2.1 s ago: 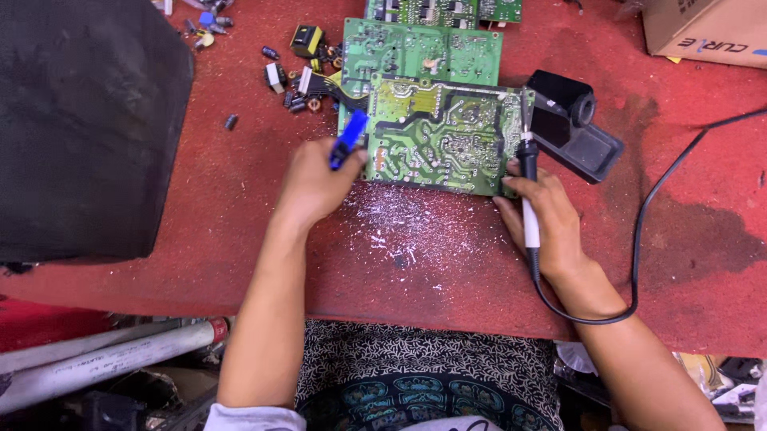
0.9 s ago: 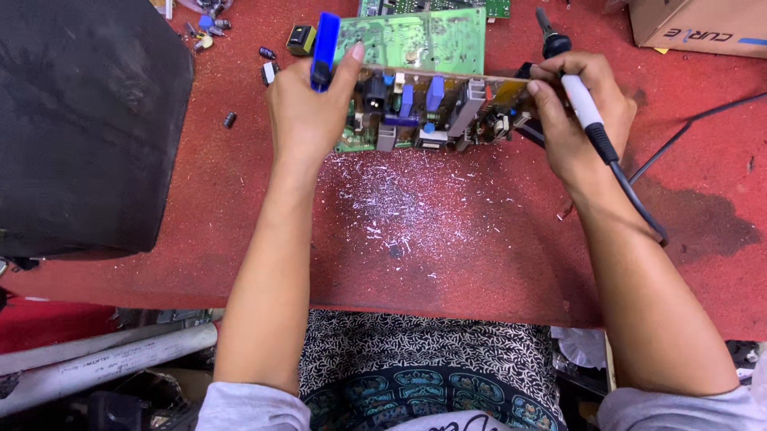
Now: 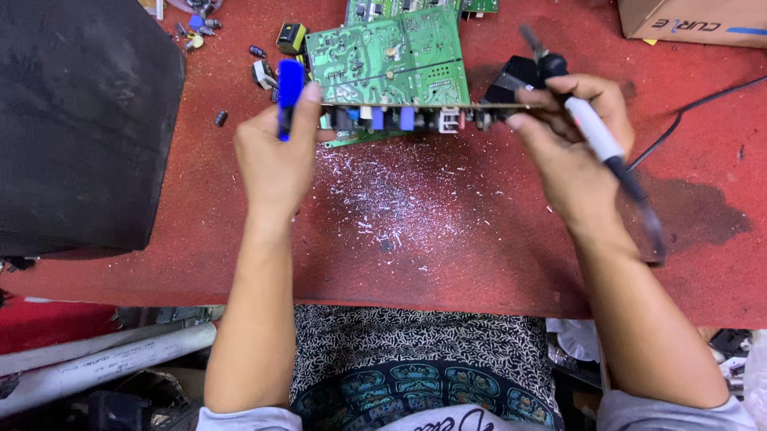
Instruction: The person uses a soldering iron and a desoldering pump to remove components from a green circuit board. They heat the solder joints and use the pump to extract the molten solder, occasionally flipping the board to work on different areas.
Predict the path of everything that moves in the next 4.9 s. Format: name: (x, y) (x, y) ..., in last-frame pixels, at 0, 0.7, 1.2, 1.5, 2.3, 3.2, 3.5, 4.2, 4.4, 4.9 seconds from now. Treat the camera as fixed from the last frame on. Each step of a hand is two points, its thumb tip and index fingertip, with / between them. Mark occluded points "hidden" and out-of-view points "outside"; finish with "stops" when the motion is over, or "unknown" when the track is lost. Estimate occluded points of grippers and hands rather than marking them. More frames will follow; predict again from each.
green circuit board with ribbon cable: (425, 117) (418, 130) (404, 160) (410, 131) (408, 136) (376, 138) (393, 113) (403, 106) (408, 85) (398, 56)
white and black soldering iron: (579, 110) (547, 128) (514, 161) (506, 165) (501, 113) (470, 153) (498, 160) (474, 174) (506, 101) (514, 62)
blue and silver desoldering pump: (286, 108) (298, 172) (292, 215) (299, 149) (354, 229) (326, 212) (337, 184) (299, 165) (331, 143) (362, 86)
left hand: (317, 89)/(321, 133) (315, 136)/(333, 161) (327, 198)/(321, 176) (322, 126)/(324, 114) (367, 193)/(369, 187) (347, 190)/(338, 178) (360, 165)/(350, 147) (325, 156)/(326, 131) (374, 142)/(329, 74) (421, 78)/(311, 22)
right hand: (514, 118)/(559, 87) (480, 141)/(533, 117) (473, 195)/(493, 155) (460, 200)/(487, 159) (475, 135)/(482, 96) (445, 171)/(453, 137) (460, 177)/(481, 148) (449, 179)/(450, 170) (455, 116)/(472, 91) (441, 63)/(466, 33)

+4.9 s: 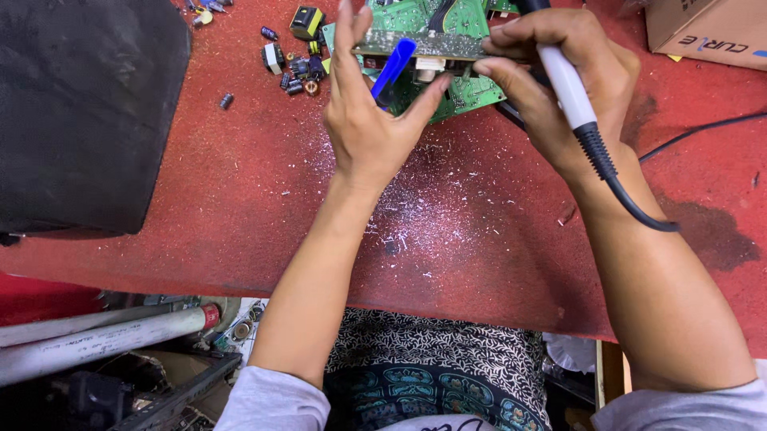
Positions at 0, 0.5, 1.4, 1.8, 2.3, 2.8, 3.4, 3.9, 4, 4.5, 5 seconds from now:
green circuit board with ribbon cable: (425, 51) (425, 94) (433, 109) (439, 115) (438, 123) stops
white and black soldering iron: (557, 69) (522, 155) (575, 168) (598, 181) (580, 196) (552, 223) (528, 245) (548, 226) (546, 223) (540, 227) (542, 228)
blue and silver desoldering pump: (386, 81) (358, 178) (407, 225) (410, 241) (307, 238) (342, 152) (369, 196) (365, 192) stops
left hand: (448, 77)/(339, 7) (415, 166)/(318, 120) (409, 171)/(411, 191) (412, 187)/(421, 199) (269, 191)/(308, 189) (334, 118)/(356, 119) (395, 174)/(390, 157) (394, 173)/(386, 150) (397, 173)/(386, 149) (398, 167)/(385, 143) (397, 164)/(385, 144)
right hand: (476, 63)/(508, 34) (466, 160)/(492, 137) (553, 161)/(552, 135) (605, 167)/(574, 151) (560, 178)/(546, 183) (514, 207)/(520, 203) (496, 237)/(499, 222) (517, 222)/(514, 211) (512, 225)/(508, 211) (508, 221)/(507, 208) (511, 218)/(509, 207)

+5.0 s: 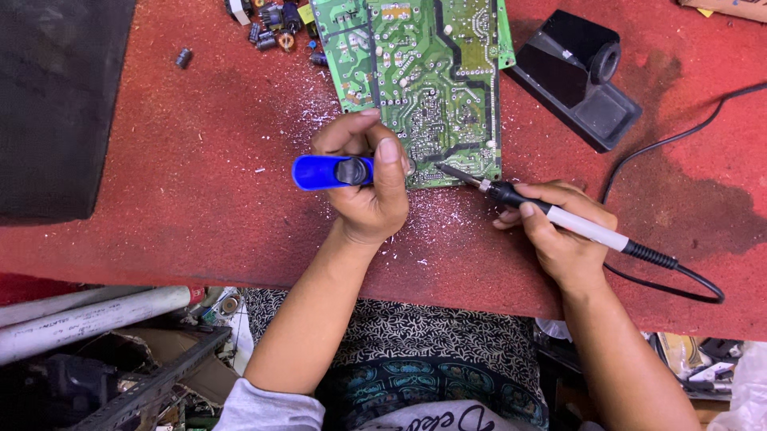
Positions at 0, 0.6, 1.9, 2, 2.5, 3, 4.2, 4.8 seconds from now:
white and black soldering iron: (552, 214) (559, 191) (560, 189) (557, 187) (566, 187) (569, 189) (559, 222) (560, 221)
blue and silver desoldering pump: (350, 171) (346, 167) (343, 158) (343, 157) (340, 156) (341, 154) (346, 124) (347, 126)
left hand: (388, 142)/(373, 117) (383, 140)/(370, 115) (376, 132)/(365, 107) (377, 132)/(364, 108) (375, 130)/(362, 107) (383, 132)/(360, 99) (374, 113)/(301, 69) (374, 114)/(303, 69)
right hand: (517, 202)/(516, 190) (536, 184)/(528, 169) (535, 182)/(528, 167) (532, 182)/(525, 167) (545, 181)/(537, 167) (546, 181)/(540, 168) (533, 207)/(528, 193) (534, 203)/(526, 192)

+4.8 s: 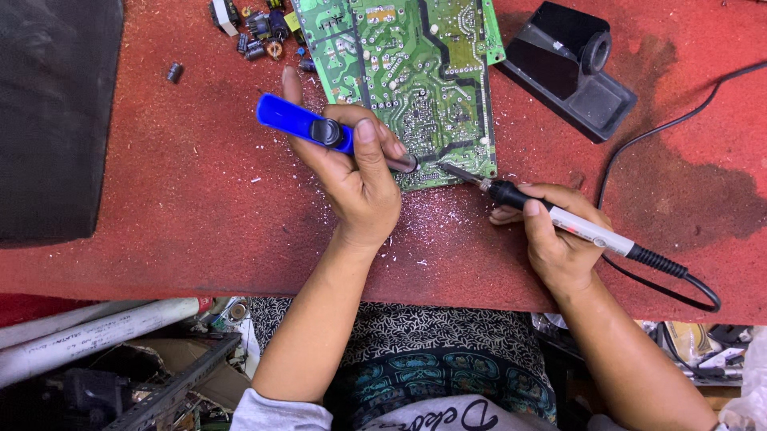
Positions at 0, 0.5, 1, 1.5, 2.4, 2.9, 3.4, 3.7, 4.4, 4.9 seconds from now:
white and black soldering iron: (555, 217) (558, 210) (557, 213) (604, 205) (555, 216) (560, 204) (564, 194) (564, 195) (567, 202) (612, 199)
blue and silver desoldering pump: (334, 135) (338, 123) (351, 123) (504, 141) (322, 114) (342, 115) (356, 114) (364, 112) (378, 112) (508, 112)
left hand: (360, 122)/(288, 80) (359, 110)/(293, 70) (377, 109)/(309, 68) (510, 144)/(509, 84) (305, 92)/(289, 34) (322, 99)/(334, 58) (336, 98)/(353, 59) (346, 97)/(366, 58) (365, 97)/(385, 61) (518, 134)/(510, 76)
right hand: (528, 200)/(520, 189) (532, 193)/(523, 183) (529, 195)/(524, 185) (579, 185)/(569, 178) (526, 202)/(523, 186) (532, 193)/(523, 178) (537, 174)/(525, 173) (537, 179)/(526, 173) (537, 185)/(528, 178) (587, 176)/(570, 167)

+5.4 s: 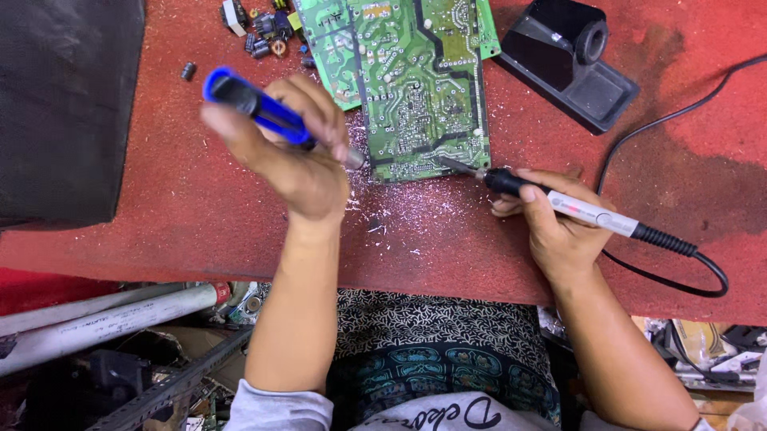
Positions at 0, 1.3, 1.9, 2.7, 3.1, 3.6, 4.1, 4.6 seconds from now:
green circuit board with ribbon cable: (421, 87) (421, 87) (421, 87) (421, 87) (421, 87) (421, 87) (404, 93) (428, 82)
white and black soldering iron: (555, 200) (537, 206) (532, 212) (579, 213) (559, 214) (548, 221) (477, 188) (533, 169)
blue and silver desoldering pump: (282, 120) (354, 100) (355, 99) (458, 121) (330, 79) (239, 103) (244, 100) (280, 87)
left hand: (217, 125)/(319, 138) (340, 86)/(340, 44) (341, 85)/(341, 41) (485, 139)/(460, 63) (367, 80)/(352, 31) (193, 75)/(269, 114) (216, 80)/(190, 41) (296, 75)/(263, 45)
right hand: (524, 187)/(519, 171) (506, 189)/(507, 175) (502, 200)/(503, 184) (552, 188)/(551, 179) (529, 192)/(528, 182) (520, 218)/(531, 183) (443, 207)/(451, 174) (511, 162)/(509, 143)

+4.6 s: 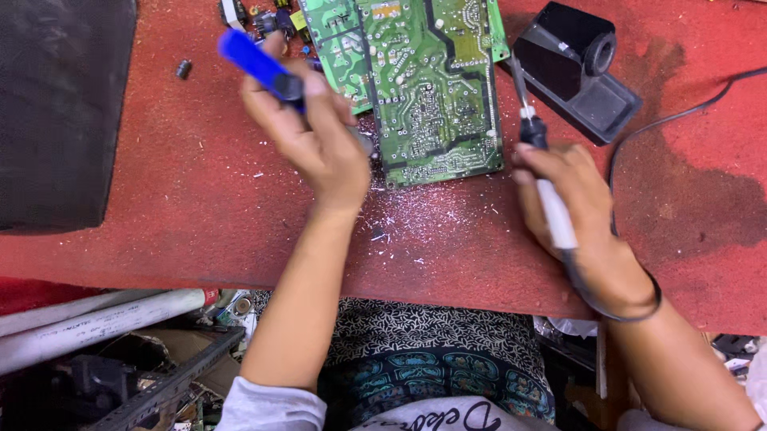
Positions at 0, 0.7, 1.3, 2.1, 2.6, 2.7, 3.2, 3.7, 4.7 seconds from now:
white and black soldering iron: (544, 180) (559, 219) (554, 219) (552, 218) (544, 226) (541, 227) (593, 225) (605, 223) (535, 232)
blue and silver desoldering pump: (291, 91) (337, 94) (353, 93) (361, 90) (367, 91) (369, 90) (413, 82) (437, 84) (332, 88)
left hand: (308, 79)/(274, 47) (310, 80)/(336, 41) (328, 81)/(367, 67) (345, 82)/(381, 69) (350, 82)/(386, 70) (353, 81)/(389, 70) (439, 98)/(450, 75) (462, 103)/(462, 95) (313, 80)/(335, 47)
right hand: (521, 171)/(521, 153) (535, 203)/(527, 186) (527, 201)/(519, 189) (525, 201)/(519, 190) (519, 210)/(513, 198) (517, 214)/(511, 202) (573, 200)/(568, 191) (586, 197)/(577, 184) (511, 217)/(507, 206)

